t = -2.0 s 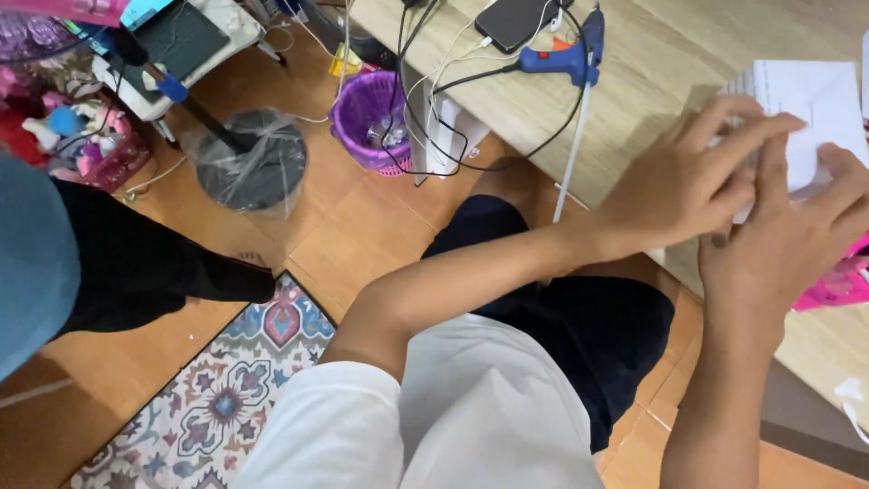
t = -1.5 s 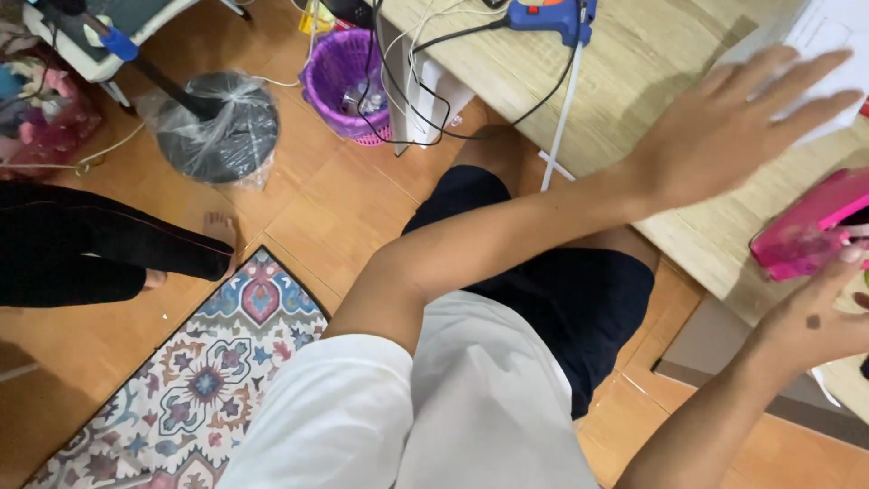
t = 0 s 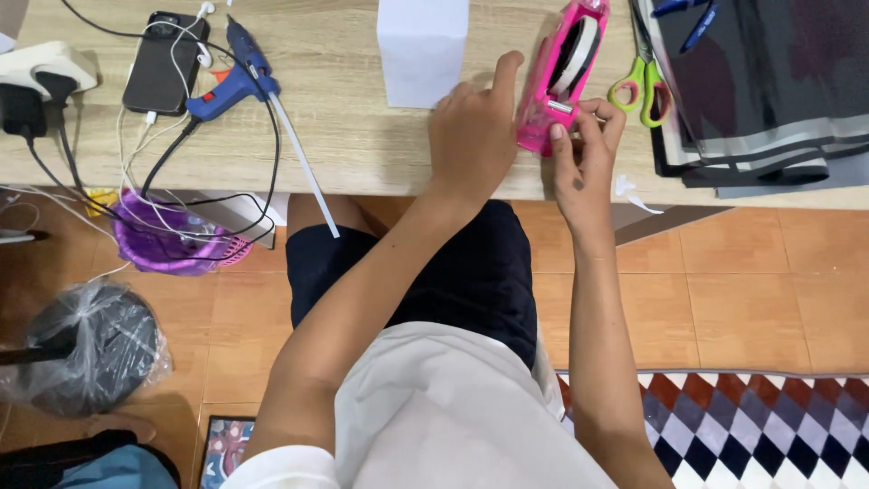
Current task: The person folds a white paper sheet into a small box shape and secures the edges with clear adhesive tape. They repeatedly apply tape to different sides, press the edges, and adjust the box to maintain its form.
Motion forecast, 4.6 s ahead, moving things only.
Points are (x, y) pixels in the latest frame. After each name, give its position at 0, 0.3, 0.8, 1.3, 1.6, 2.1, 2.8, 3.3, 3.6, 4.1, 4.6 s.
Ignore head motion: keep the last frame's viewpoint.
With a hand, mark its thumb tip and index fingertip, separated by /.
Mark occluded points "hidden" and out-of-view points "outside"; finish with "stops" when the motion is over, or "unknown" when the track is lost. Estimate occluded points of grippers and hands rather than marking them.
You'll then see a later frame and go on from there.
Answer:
white paper box: (422, 48) (422, 48) (422, 48) (414, 25) (432, 17) (452, 21) (434, 50) (420, 65) stops
piece of clear tape: hidden (416, 118) (355, 57) outside outside (520, 58) (497, 75) (447, 168) (445, 161) (436, 106) (437, 101)
left hand: (516, 108)/(519, 67) (393, 126)/(374, 57) (344, 84)/(309, 14) (390, 42)/outside (406, 70)/(400, 39) (441, 59)/(437, 13) (439, 107)/outside (430, 183)/(402, 147) (434, 170)/(434, 161) (415, 115)/(420, 133) (417, 109)/(419, 134)
right hand: (559, 124)/(554, 114) (488, 107)/(472, 85) (346, 38)/(352, 52) outside outside (528, 45)/(532, 47) (513, 71)/(506, 64) (462, 150)/(459, 138) (459, 143)/(456, 134) (452, 88)/(457, 85) (455, 85)/(455, 82)

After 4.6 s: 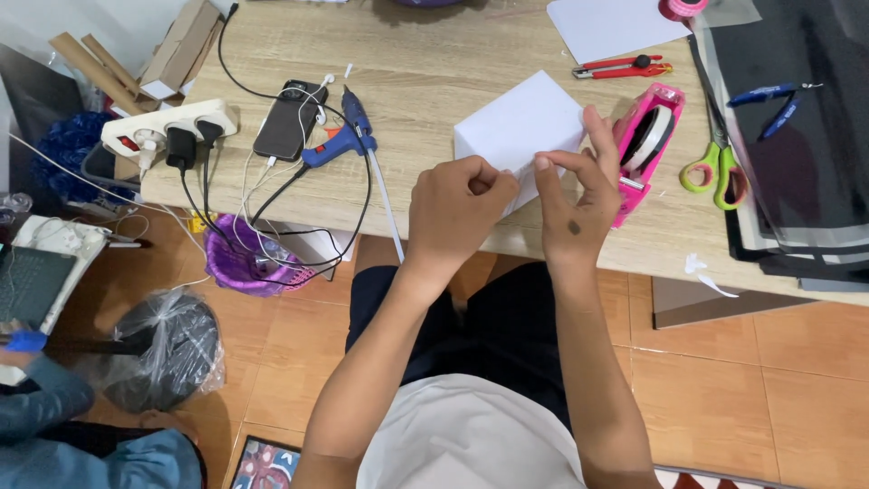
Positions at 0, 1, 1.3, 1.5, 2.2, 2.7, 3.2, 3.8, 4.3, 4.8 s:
white paper box: (520, 139) (520, 137) (521, 140) (520, 138) (520, 140) (519, 138) (519, 125) (492, 145) (487, 125) (487, 125)
left hand: (509, 176)/(506, 197) (496, 177)/(454, 120) (497, 175)/(478, 107) (493, 165)/(478, 107) (512, 162)/(473, 112) (520, 174)/(480, 115) (501, 139)/(509, 115) (472, 171)/(491, 127) (633, 159)/(638, 130) (654, 204)/(647, 169)
right hand: (542, 158)/(543, 156) (536, 159)/(538, 155) (528, 160)/(530, 156) (535, 155)/(533, 155) (560, 159)/(574, 171) (537, 154)/(581, 118) (528, 154)/(569, 118) (533, 210)/(533, 214) (631, 198)/(634, 184) (641, 198)/(632, 191)

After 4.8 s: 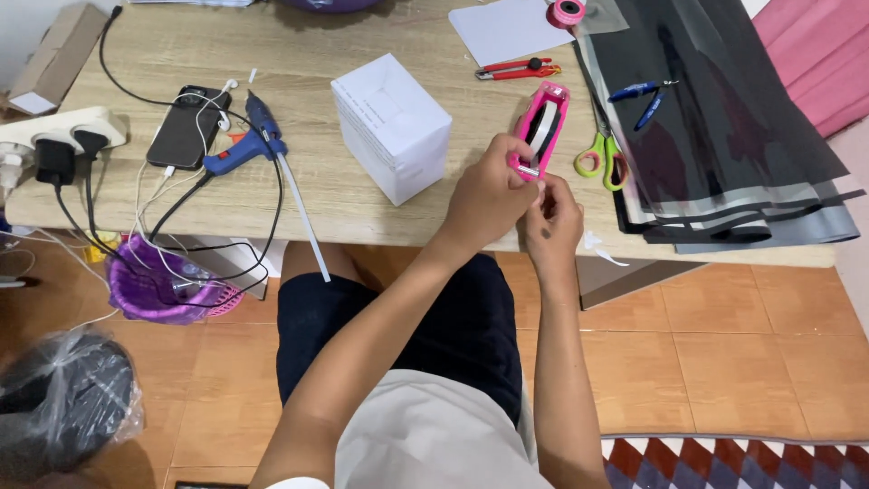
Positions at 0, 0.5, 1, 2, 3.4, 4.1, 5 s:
piece of clear tape: (535, 181) (483, 209) (379, 197) (375, 149) (390, 156) hidden hidden
left hand: (539, 191)/(531, 159) (483, 227)/(477, 200) (365, 223)/(358, 190) (368, 156)/(363, 123) (381, 170)/(351, 162) (425, 142)/(430, 115) (527, 196)/(520, 211)
right hand: (534, 187)/(526, 182) (519, 190)/(555, 165) (386, 195)/(381, 184) (379, 143)/(389, 134) (397, 147)/(428, 94) (551, 170)/(576, 140) (524, 191)/(532, 183)

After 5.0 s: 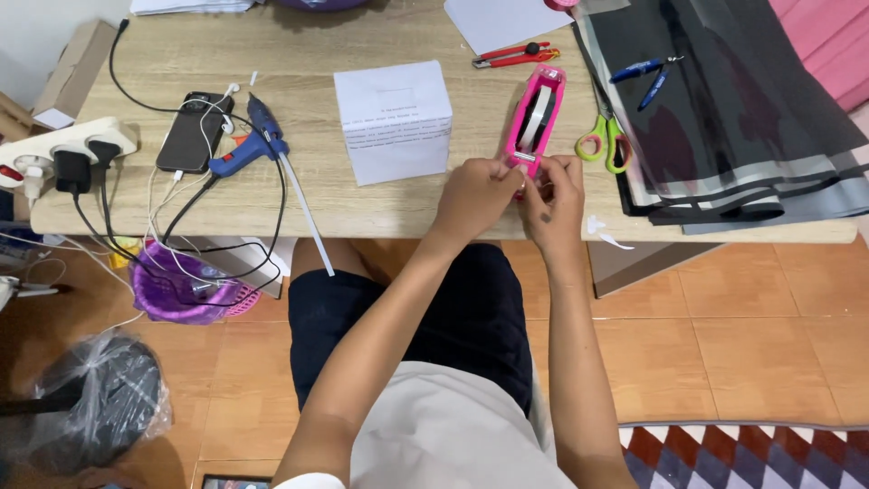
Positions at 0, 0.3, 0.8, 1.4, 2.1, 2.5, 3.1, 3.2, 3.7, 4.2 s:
piece of clear tape: (521, 167) (489, 177) (429, 171) (423, 120) (411, 121) (411, 122) hidden hidden hidden hidden
left hand: (523, 178)/(517, 194) (490, 185)/(480, 201) (440, 208)/(441, 180) (423, 134)/(432, 136) (410, 143)/(420, 157) (409, 138)/(403, 190) (449, 177)/(447, 179) (469, 171)/(476, 168) (526, 141)/(519, 162) (531, 152)/(528, 169)
right hand: (521, 174)/(529, 165) (514, 174)/(526, 162) (425, 176)/(421, 161) (416, 106)/(411, 102) (410, 102)/(399, 67) (414, 107)/(400, 79) (492, 110)/(481, 76) (546, 129)/(542, 112) (521, 172)/(528, 160) (524, 172)/(528, 162)

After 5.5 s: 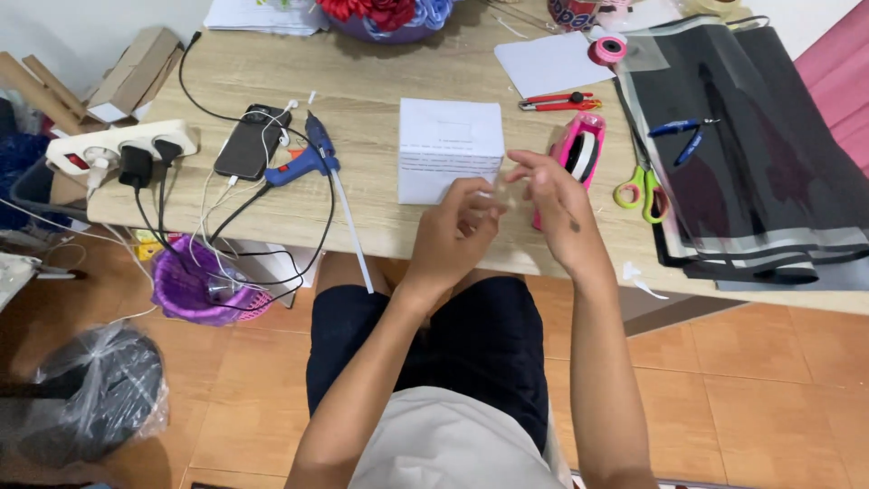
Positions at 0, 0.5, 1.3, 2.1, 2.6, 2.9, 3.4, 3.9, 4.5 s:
white paper box: (449, 149) (449, 149) (447, 147) (446, 144) (445, 145) (450, 134) (441, 140) (468, 154) (452, 131)
piece of clear tape: (500, 196) (480, 162) (475, 156) (470, 156) (472, 154) hidden hidden hidden hidden
left hand: (497, 214)/(492, 192) (481, 184)/(487, 176) (470, 170)/(481, 184) (463, 172)/(446, 212) (462, 167)/(450, 199) (457, 199)/(439, 206) (438, 195)/(395, 165) (409, 209)/(419, 190) (504, 223)/(512, 218)
right hand: (543, 167)/(509, 153) (474, 149)/(474, 145) (484, 142)/(483, 102) (481, 140)/(486, 105) (474, 142)/(482, 105) (495, 134)/(503, 106) (516, 158)/(500, 155) (497, 183)/(505, 166) (580, 220)/(600, 209)

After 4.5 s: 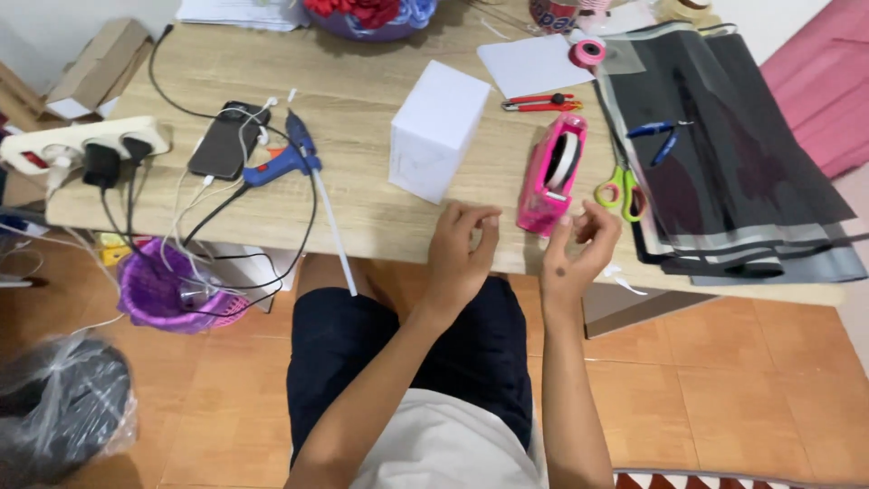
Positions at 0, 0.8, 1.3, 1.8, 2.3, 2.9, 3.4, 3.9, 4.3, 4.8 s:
white paper box: (437, 130) (437, 130) (437, 130) (440, 124) (432, 188) (419, 181) (419, 181) (420, 184) (420, 184) (423, 176)
piece of clear tape: hidden (553, 202) (531, 229) (428, 247) (409, 226) (435, 185) (433, 164) stops
left hand: (493, 218)/(500, 213) (556, 205)/(548, 218) (533, 235)/(525, 244) (426, 252)/(423, 228) (404, 234)/(415, 220) (420, 222)/(443, 198) (381, 220)/(384, 160) (418, 215)/(417, 182) stops
right hand: (567, 215)/(586, 204) (558, 206)/(566, 200) (560, 201)/(575, 195) (427, 143)/(459, 82) (445, 119)/(461, 157) (425, 179)/(417, 180) (434, 151)/(431, 153) (422, 153)/(422, 153) (429, 158)/(427, 157) (425, 155)/(460, 74)

